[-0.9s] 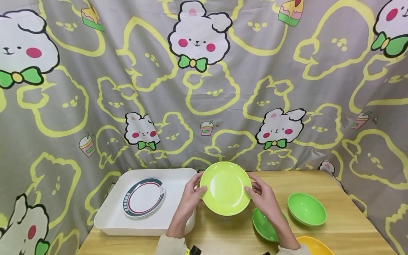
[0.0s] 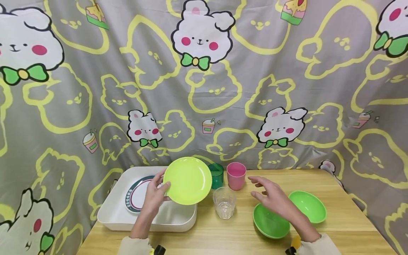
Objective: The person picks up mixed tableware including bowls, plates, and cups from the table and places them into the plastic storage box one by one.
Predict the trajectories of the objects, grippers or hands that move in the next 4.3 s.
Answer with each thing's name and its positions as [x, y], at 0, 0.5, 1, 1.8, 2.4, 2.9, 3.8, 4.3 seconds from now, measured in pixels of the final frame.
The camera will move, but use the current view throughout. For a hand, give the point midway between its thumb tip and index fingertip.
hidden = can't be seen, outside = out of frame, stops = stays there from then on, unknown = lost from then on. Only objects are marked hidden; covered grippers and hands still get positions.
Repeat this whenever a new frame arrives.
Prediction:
lime green plate: [187, 181] [162, 181] [149, 184] [143, 189] [143, 192] stops
green bowl: [309, 206] [309, 206] [309, 206] [309, 206] [309, 206] [306, 207] [310, 195] [310, 187]
left hand: [167, 177] [141, 180] [127, 184] [122, 187] [125, 194] [128, 200] [131, 187] [139, 179]
right hand: [251, 186] [268, 191] [287, 192] [301, 196] [307, 197] [313, 199] [320, 185] [325, 179]

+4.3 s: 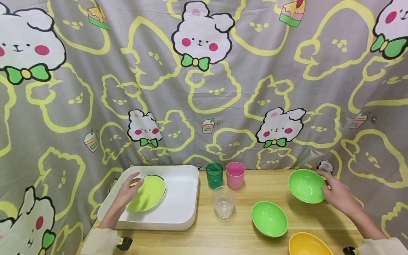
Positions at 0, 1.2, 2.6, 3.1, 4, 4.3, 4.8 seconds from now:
green bowl: [307, 186] [302, 172] [272, 171] [261, 172] [238, 180] [234, 184] [232, 185]
left hand: [139, 178] [165, 166] [188, 163] [199, 166] [216, 175] [220, 179] [221, 181]
right hand: [322, 179] [323, 169] [290, 169] [279, 170] [254, 176] [249, 178] [247, 179]

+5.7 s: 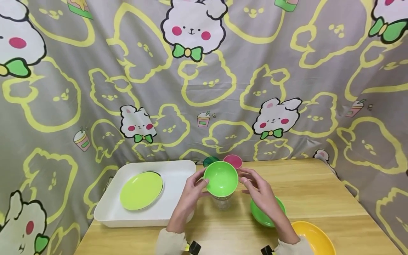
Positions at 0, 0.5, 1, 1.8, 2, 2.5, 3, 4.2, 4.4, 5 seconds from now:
green bowl: [221, 178] [195, 175] [182, 174] [179, 177] stops
green bowl: [266, 213] [266, 213] [266, 213] [266, 213] [266, 213] [268, 211] [270, 213] [283, 187] [283, 182] [281, 169]
left hand: [210, 175] [183, 175] [169, 174] [167, 177] [166, 177] [167, 178] [164, 175] [166, 164] [168, 163] [177, 161]
right hand: [241, 176] [244, 181] [253, 184] [260, 200] [262, 202] [272, 203] [275, 203] [295, 180] [297, 177] [298, 165]

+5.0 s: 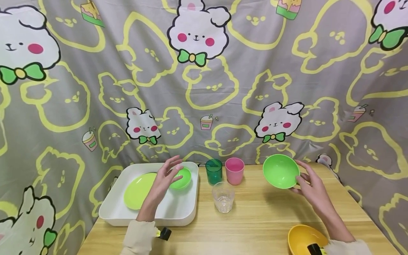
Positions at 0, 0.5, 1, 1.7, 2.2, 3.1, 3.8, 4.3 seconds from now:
green bowl: [281, 171] [275, 168] [269, 169] [262, 171] [250, 177] [237, 183] [235, 186] [228, 183]
left hand: [180, 162] [188, 163] [198, 164] [216, 165] [223, 169] [226, 173] [225, 175] [218, 173]
right hand: [299, 168] [294, 165] [287, 168] [279, 167] [265, 171] [251, 175] [248, 179] [249, 179]

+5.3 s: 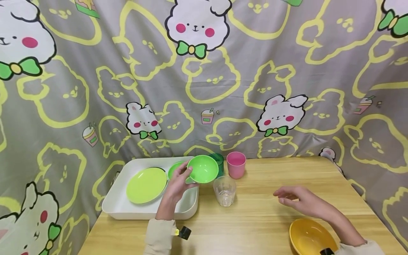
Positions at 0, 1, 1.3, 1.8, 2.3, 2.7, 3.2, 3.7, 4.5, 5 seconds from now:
green bowl: [203, 169] [176, 167] [177, 168] [178, 169] [178, 171] stops
yellow bowl: [312, 238] [312, 238] [312, 238] [309, 237] [305, 235] [298, 216] [302, 200] [303, 189] [297, 171] [292, 163]
left hand: [192, 165] [167, 161] [169, 161] [169, 163] [170, 167] [169, 168] [166, 165] [166, 159] [175, 155] [182, 153]
right hand: [277, 200] [295, 227] [299, 228] [300, 226] [301, 221] [302, 199] [311, 187] [316, 178] [315, 164] [311, 159]

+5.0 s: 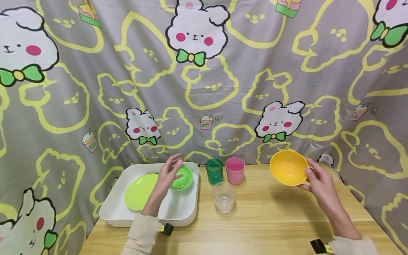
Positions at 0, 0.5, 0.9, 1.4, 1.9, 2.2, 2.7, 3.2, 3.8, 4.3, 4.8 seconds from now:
yellow bowl: [289, 168] [285, 165] [284, 165] [280, 166] [272, 169] [268, 171] [259, 176] [252, 181] [250, 182] [245, 182] [230, 175]
left hand: [181, 158] [190, 156] [197, 156] [209, 159] [224, 164] [229, 166] [237, 172] [239, 173] [238, 174] [234, 174] [220, 169]
right hand: [309, 164] [304, 161] [302, 161] [298, 163] [290, 166] [285, 167] [274, 170] [267, 171] [263, 172] [258, 174] [256, 173]

